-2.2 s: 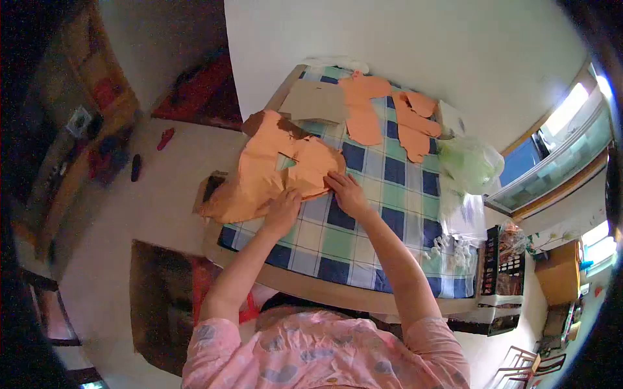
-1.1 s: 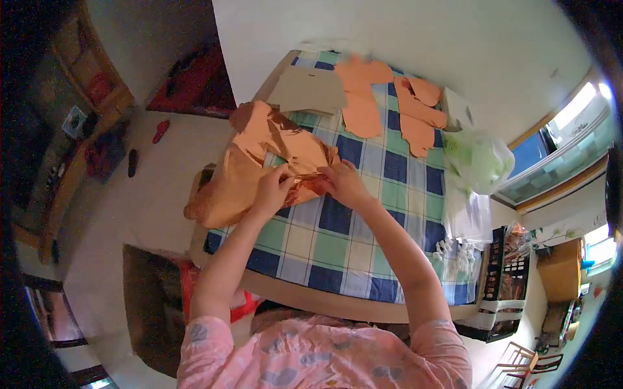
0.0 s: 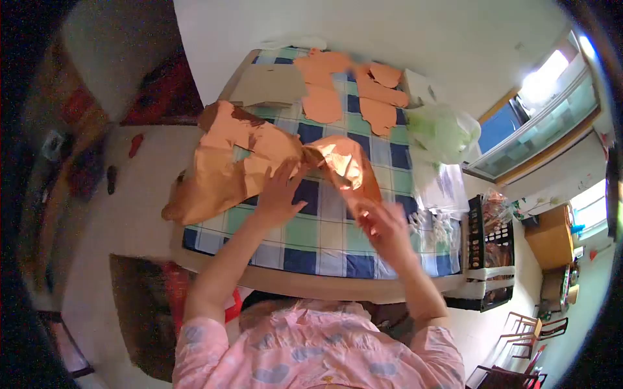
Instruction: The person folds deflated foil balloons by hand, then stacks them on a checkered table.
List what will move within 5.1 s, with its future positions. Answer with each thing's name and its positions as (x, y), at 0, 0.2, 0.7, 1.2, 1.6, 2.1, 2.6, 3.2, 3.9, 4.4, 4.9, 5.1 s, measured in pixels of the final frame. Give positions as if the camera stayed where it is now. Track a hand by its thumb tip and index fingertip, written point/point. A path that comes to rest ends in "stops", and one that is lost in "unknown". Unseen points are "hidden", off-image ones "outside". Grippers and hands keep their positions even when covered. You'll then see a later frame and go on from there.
rose-gold foil letter A balloon: (346, 170) (351, 195) (343, 207) (339, 205) (352, 203) (340, 201) (348, 194) (388, 163) stops
rose-gold foil letter E balloon: (378, 97) (378, 97) (378, 97) (378, 97) (378, 97) (378, 97) (378, 97) (378, 96) (403, 62) (339, 182) (338, 200) (338, 198)
left hand: (305, 199)/(303, 172) (317, 184)/(314, 171) (309, 160)/(303, 160) (284, 187)/(268, 173) (312, 184)/(303, 166) (288, 179)/(280, 159) (302, 168)/(299, 146) (367, 147)/(371, 132) (375, 143)/(377, 128) (317, 225)/(321, 206) (310, 219)/(311, 200) (315, 212)/(315, 192)
right hand: (366, 221)/(362, 206) (356, 259)/(353, 238) (408, 219)/(423, 208) (368, 215)/(378, 200) (389, 213)/(397, 202) (387, 208)/(394, 198) (387, 141)/(391, 136) (383, 120)/(385, 123) (432, 64)/(435, 62) (358, 235)/(358, 227) (372, 194)/(375, 179) (377, 187)/(385, 173)

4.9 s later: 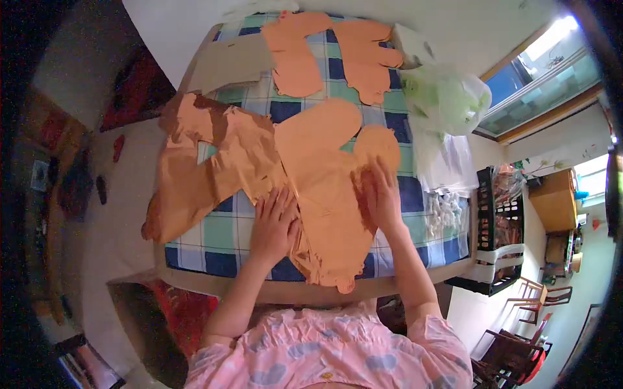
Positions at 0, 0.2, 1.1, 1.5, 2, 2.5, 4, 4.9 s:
left hand: (294, 221)/(292, 198) (299, 213)/(295, 189) (329, 254)/(339, 231) (294, 138)/(301, 120) (223, 92)/(229, 71) (293, 95)/(291, 95) (294, 80)/(290, 66) (293, 74)/(292, 65)
right hand: (366, 183)/(369, 164) (372, 171)/(380, 153) (377, 171)/(383, 157) (346, 122)/(344, 103) (309, 95)/(303, 92) (309, 90)/(302, 86) (313, 66)/(318, 70) (304, 74)/(303, 72)

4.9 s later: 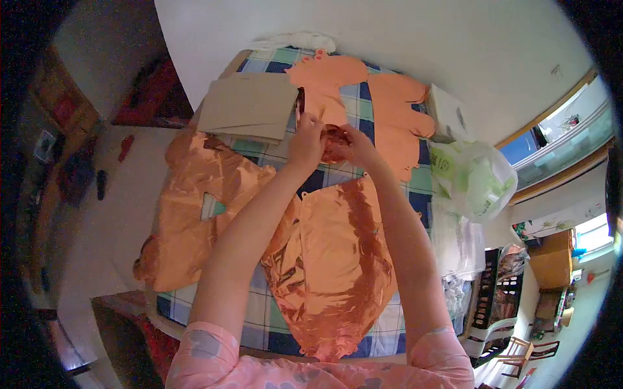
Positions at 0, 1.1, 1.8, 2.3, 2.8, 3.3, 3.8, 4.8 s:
rose-gold foil hook-shaped letter balloon: (324, 102) (463, 48) (520, 138) (475, 237) (432, 260) (441, 242) (445, 245) (341, 263)
left hand: (322, 135)/(323, 124) (320, 147)/(324, 132) (399, 144)/(400, 102) (542, 353)/(548, 306) (538, 378)/(506, 346) (503, 361)/(515, 300) (498, 378)/(512, 319) (312, 334)/(333, 332)
right hand: (335, 138)/(333, 134) (554, 36)/(555, 31) unknown

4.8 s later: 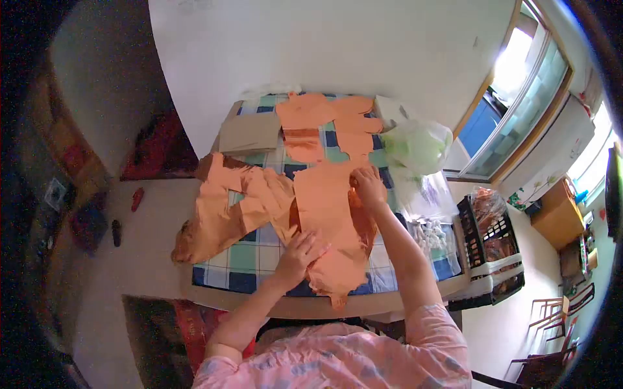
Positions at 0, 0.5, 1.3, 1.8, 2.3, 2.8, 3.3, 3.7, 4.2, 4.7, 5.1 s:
left hand: (314, 255)/(327, 246) (315, 260)/(327, 253) (300, 224)/(298, 209) (316, 234)/(315, 222) (328, 262)/(332, 249) (328, 262)/(333, 248) (331, 249)/(332, 238) (338, 238)/(340, 222) stops
right hand: (356, 182)/(354, 173) (356, 237)/(357, 225) (357, 224)/(357, 217) (368, 216)/(369, 211) (369, 218)/(376, 219) (364, 238)/(362, 229) (350, 246)/(344, 230) (351, 245)/(349, 225) (352, 236)/(346, 225) (374, 183)/(379, 184) (374, 183)/(381, 184)

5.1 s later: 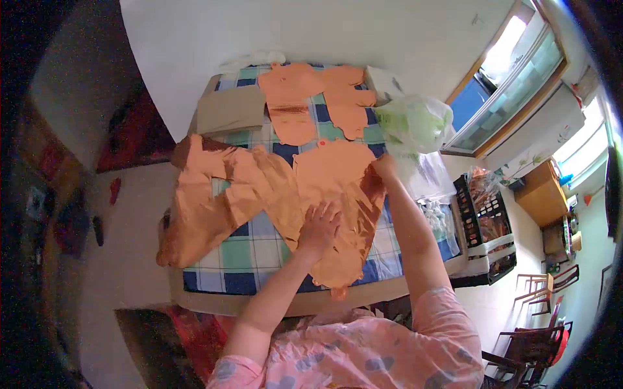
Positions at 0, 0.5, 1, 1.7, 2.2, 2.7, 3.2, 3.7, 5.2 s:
left hand: (337, 226)/(339, 211) (338, 227)/(339, 213) (339, 227)/(339, 212) (339, 226)/(340, 211) (339, 226)/(339, 211) (339, 226)/(339, 211) (342, 201)/(343, 192) (341, 176)/(343, 169) (336, 186)/(337, 170)
right hand: (370, 161)/(377, 161) (369, 149)/(377, 152) (353, 191)/(351, 177) (350, 192)/(348, 177) (343, 195)/(348, 178) (344, 195)/(350, 179) (343, 197)/(347, 181) (344, 196)/(349, 178) (343, 196)/(344, 181)

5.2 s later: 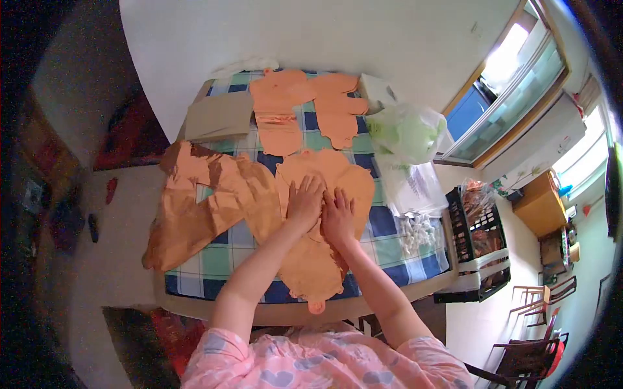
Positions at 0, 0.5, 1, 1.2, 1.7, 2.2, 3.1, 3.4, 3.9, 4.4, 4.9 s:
rose-gold foil letter A balloon: (362, 193) (362, 193) (362, 193) (362, 193) (362, 193) (362, 193) (347, 206) (307, 204) (306, 207) (302, 214) (307, 231)
rose-gold foil hook-shaped letter balloon: (316, 219) (314, 217) (312, 225) (314, 227) (314, 227) (311, 225) (312, 232) (313, 267) (310, 268) (308, 276) (309, 277)
left hand: (319, 197)/(320, 180) (319, 203)/(318, 185) (319, 200)/(318, 183) (318, 201)/(317, 185) (338, 192)/(341, 180) (319, 173)/(317, 160) (321, 201)/(320, 182) (311, 190)/(315, 182) (315, 195)/(311, 180) (320, 226)/(320, 210) (322, 235)/(322, 221)
right hand: (326, 208)/(327, 192) (344, 157)/(354, 155) (343, 174)/(345, 172) (332, 200)/(327, 186) (325, 209)/(326, 189) (327, 204)/(324, 189) (347, 198)/(359, 183) (349, 202)/(347, 188) (330, 218)/(325, 200) (328, 218)/(324, 201) (349, 259)/(333, 248)

